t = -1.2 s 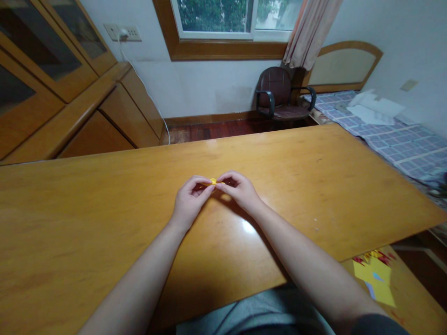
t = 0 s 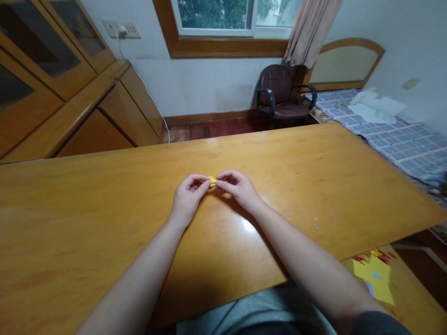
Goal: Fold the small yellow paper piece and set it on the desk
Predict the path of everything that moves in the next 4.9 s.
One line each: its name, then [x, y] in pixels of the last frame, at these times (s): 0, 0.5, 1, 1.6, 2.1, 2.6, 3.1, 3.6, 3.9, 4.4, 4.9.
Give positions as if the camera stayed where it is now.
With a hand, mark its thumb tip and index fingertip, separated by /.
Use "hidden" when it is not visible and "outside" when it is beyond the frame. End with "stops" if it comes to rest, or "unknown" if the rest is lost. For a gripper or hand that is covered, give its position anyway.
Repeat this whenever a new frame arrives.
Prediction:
small folded yellow paper: [212, 181] [212, 179] [213, 183] [215, 183] [216, 184] [215, 185] [215, 187] stops
left hand: [211, 182]/[207, 181] [208, 181]/[204, 177] [216, 188]/[209, 179] [218, 187]/[212, 183] [220, 188]/[212, 187] [217, 187]/[210, 185] [219, 188]/[212, 184] stops

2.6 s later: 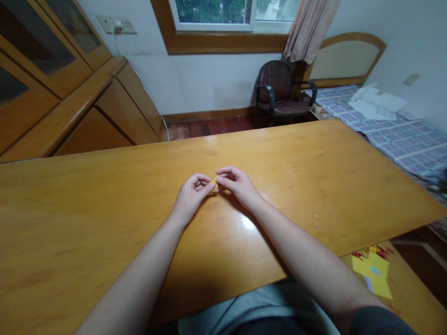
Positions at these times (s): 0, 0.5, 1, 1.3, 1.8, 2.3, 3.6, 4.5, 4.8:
left hand: [216, 185]/[210, 183] [218, 186]/[212, 182] [219, 188]/[213, 181] [219, 187]/[214, 181] [219, 189]/[214, 180] [219, 189]/[214, 180] [219, 191]/[215, 181] [216, 185]/[210, 174] [216, 185]/[211, 174]

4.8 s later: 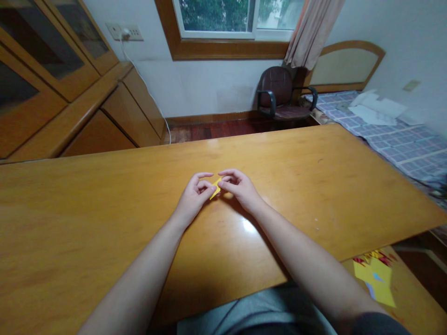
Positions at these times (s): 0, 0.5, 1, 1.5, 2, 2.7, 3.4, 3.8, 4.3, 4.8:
small folded yellow paper: [217, 188] [216, 188] [218, 189] [217, 188] [210, 184] [211, 181] [212, 181] [211, 180] [210, 182] [210, 185]
left hand: [218, 187]/[213, 176] [217, 187]/[211, 175] [219, 189]/[213, 176] [221, 191]/[215, 177] [209, 184]/[202, 172] [212, 183]/[211, 183] [205, 179]/[210, 185] [208, 181]/[201, 175] [206, 183]/[197, 170] [207, 182]/[200, 174]
right hand: [219, 184]/[221, 176] [219, 185]/[219, 178] [221, 182]/[221, 174] [222, 184]/[220, 177] [219, 185]/[218, 181] [216, 186]/[218, 189] [216, 187]/[218, 191] [216, 186]/[218, 192] [215, 188]/[217, 193] [214, 190]/[216, 195]

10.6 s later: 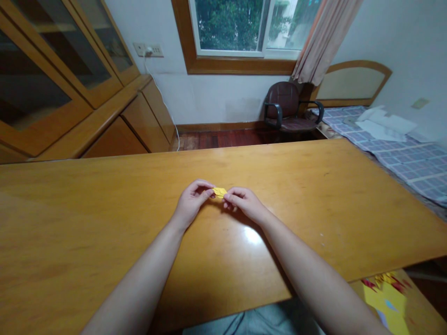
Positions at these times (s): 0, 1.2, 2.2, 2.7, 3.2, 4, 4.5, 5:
left hand: [213, 191]/[211, 189] [217, 192]/[214, 186] [213, 189]/[209, 180] [212, 189]/[208, 178] [217, 196]/[214, 179] [216, 196]/[216, 181] [216, 195]/[215, 182] [217, 197]/[213, 186]
right hand: [224, 196]/[225, 203] [224, 192]/[223, 197] [222, 197]/[219, 197] [221, 200]/[215, 197] [222, 199]/[218, 197] [221, 200]/[217, 199] [222, 198]/[220, 197] [225, 195]/[223, 195]

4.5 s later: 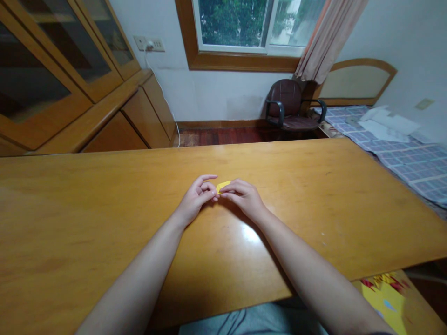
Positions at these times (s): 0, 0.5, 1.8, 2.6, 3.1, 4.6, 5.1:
left hand: [217, 191]/[216, 178] [218, 194]/[214, 183] [221, 194]/[221, 193] [222, 194]/[218, 192] [221, 191]/[217, 185] stops
right hand: [223, 195]/[221, 194] [225, 192]/[224, 192] [226, 189]/[227, 190] [226, 189]/[226, 189] stops

